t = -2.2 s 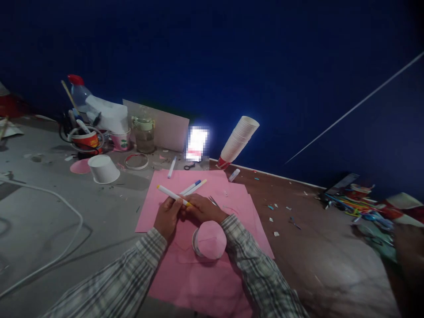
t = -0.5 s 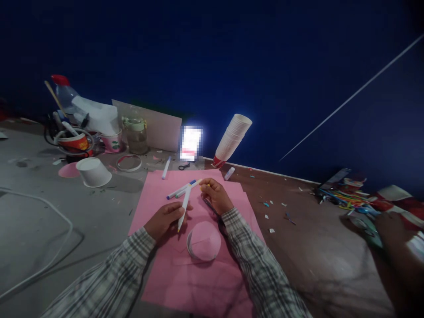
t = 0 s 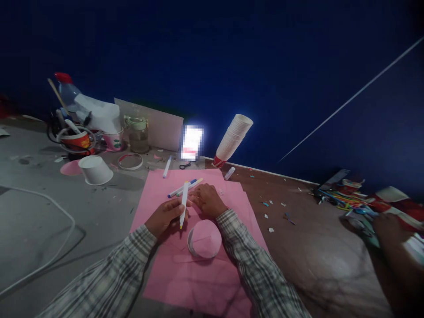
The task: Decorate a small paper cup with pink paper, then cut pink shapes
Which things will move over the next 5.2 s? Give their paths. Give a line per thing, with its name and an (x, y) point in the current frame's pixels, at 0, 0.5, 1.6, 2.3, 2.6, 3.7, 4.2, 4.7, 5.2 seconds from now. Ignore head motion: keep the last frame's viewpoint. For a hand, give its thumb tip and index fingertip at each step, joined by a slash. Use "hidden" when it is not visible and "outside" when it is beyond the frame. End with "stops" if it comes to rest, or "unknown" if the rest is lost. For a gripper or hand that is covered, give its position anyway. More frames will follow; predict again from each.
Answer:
white marker with yellow tip: (184, 205) (189, 213) (241, 224) (255, 220) (246, 241) (230, 240) (230, 240) (231, 240) (236, 242)
small paper cup with pink paper top: (205, 239) (205, 239) (206, 237) (196, 219) stops
left hand: (189, 205)/(191, 207) (190, 218)/(195, 218) (204, 274)/(198, 207) (201, 235)/(197, 211) (201, 234)/(198, 213) (199, 234)/(199, 210) (198, 235)/(202, 215) (200, 236)/(205, 217) (202, 235)/(203, 216)
right hand: (190, 197)/(188, 195) (188, 207)/(188, 211) (238, 224)/(235, 220) (249, 217)/(248, 215) (235, 231)/(225, 222) (219, 229)/(214, 227) (219, 230)/(213, 230) (219, 230)/(214, 230) (223, 230)/(217, 236)

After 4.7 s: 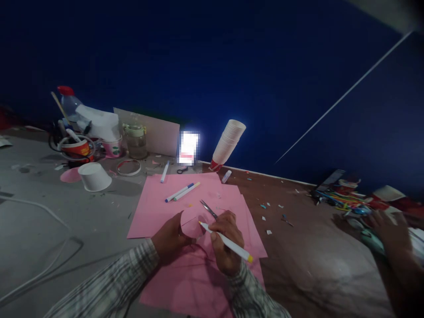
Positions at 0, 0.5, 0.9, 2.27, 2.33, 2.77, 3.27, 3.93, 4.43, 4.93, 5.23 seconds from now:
white marker with yellow tip: (225, 241) (230, 243) (236, 234) hidden hidden (221, 238) (218, 237) (218, 235) (218, 235) (219, 236) (217, 239)
small paper cup with pink paper top: (193, 223) (193, 223) (193, 221) (190, 218) stops
left hand: (196, 239)/(202, 220) (199, 238)/(200, 219) (199, 236)/(197, 211) (199, 226)/(195, 213) (199, 227)/(195, 213) (199, 228)/(196, 215) (199, 229)/(196, 214) (198, 230)/(195, 215) (199, 228)/(196, 214) stops
right hand: (214, 232)/(208, 231) (218, 232)/(212, 237) (229, 227)/(221, 212) unknown

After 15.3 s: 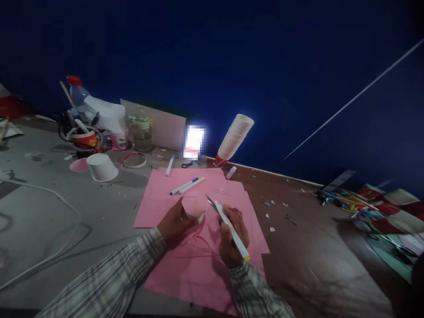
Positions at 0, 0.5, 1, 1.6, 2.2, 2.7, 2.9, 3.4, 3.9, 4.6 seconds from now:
white marker with yellow tip: (232, 231) (232, 229) (226, 214) (221, 213) (215, 220) (230, 230) (224, 232) stops
right hand: (225, 224)/(221, 210) (226, 222)/(223, 207) (217, 209)/(218, 197) (209, 217)/(216, 196) (204, 221)/(209, 202) (228, 228)/(218, 210) (219, 228)/(212, 219) (218, 224)/(212, 219) (218, 226)/(211, 227) (219, 223)/(213, 219)

